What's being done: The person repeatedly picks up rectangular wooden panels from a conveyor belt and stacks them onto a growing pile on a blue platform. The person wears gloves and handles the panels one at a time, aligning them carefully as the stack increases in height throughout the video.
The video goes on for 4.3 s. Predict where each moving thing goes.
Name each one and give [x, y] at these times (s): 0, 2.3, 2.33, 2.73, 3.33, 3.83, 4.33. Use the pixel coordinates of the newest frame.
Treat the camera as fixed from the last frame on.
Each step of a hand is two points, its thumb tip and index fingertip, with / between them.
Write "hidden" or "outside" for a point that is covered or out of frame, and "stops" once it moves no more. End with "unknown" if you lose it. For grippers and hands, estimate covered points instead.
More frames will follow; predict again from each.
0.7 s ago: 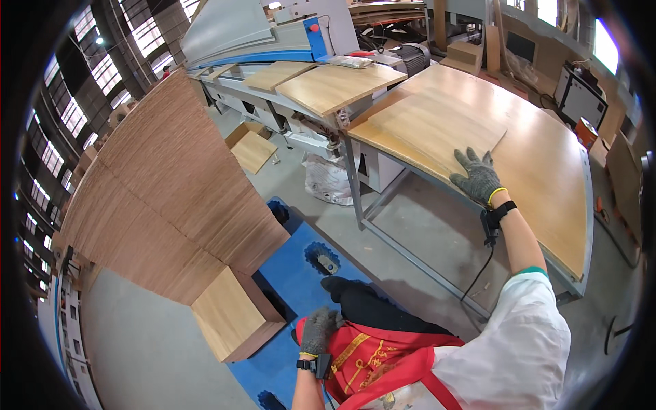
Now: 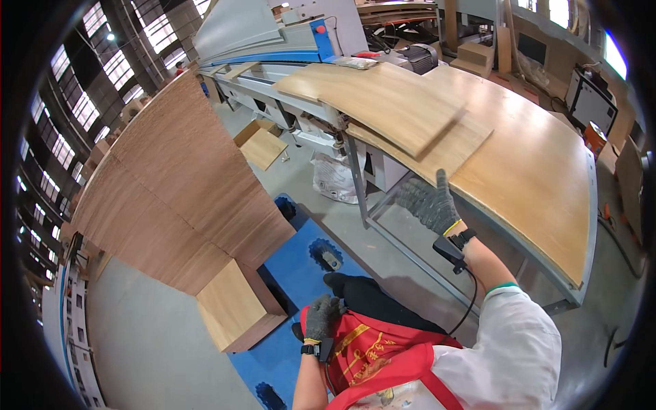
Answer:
light wooden panels: [420, 125] [242, 312] [241, 311] [230, 304] [231, 304] [226, 301] [226, 301]
light wooden panel: [308, 82] [308, 82] [308, 82] [308, 82] [308, 82] [308, 82] [407, 169]
left hand: [327, 301]/[329, 297] [241, 363]/[246, 355] [240, 362]/[245, 354] [219, 345]/[209, 358] [216, 338]/[217, 341] [270, 328]/[256, 322] [400, 249]/[389, 225]
right hand: [438, 171]/[406, 183] [278, 318]/[276, 319] [278, 320]/[275, 322] [273, 300]/[268, 300] [263, 298]/[253, 295] [438, 216]/[435, 200] [410, 219]/[395, 222]

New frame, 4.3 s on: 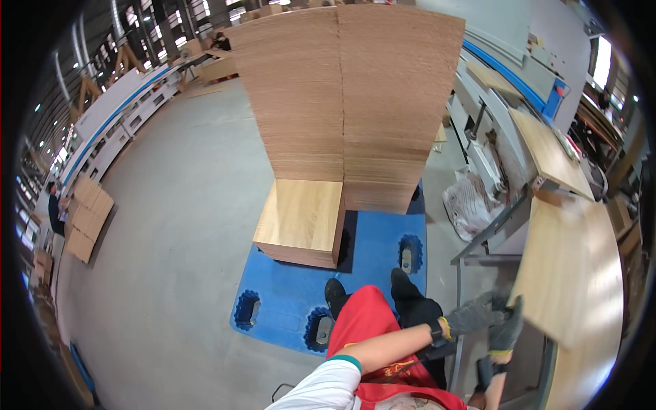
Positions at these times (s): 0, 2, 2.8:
light wooden panel: [554, 266] [295, 214] [295, 214]
light wooden panel: [549, 154] [572, 249] [436, 271]
left hand: [504, 318]/[505, 291] [350, 246]/[347, 243] [359, 301]/[375, 290]
right hand: [520, 301]/[508, 293] [545, 297]/[534, 285] [491, 328]/[480, 313]

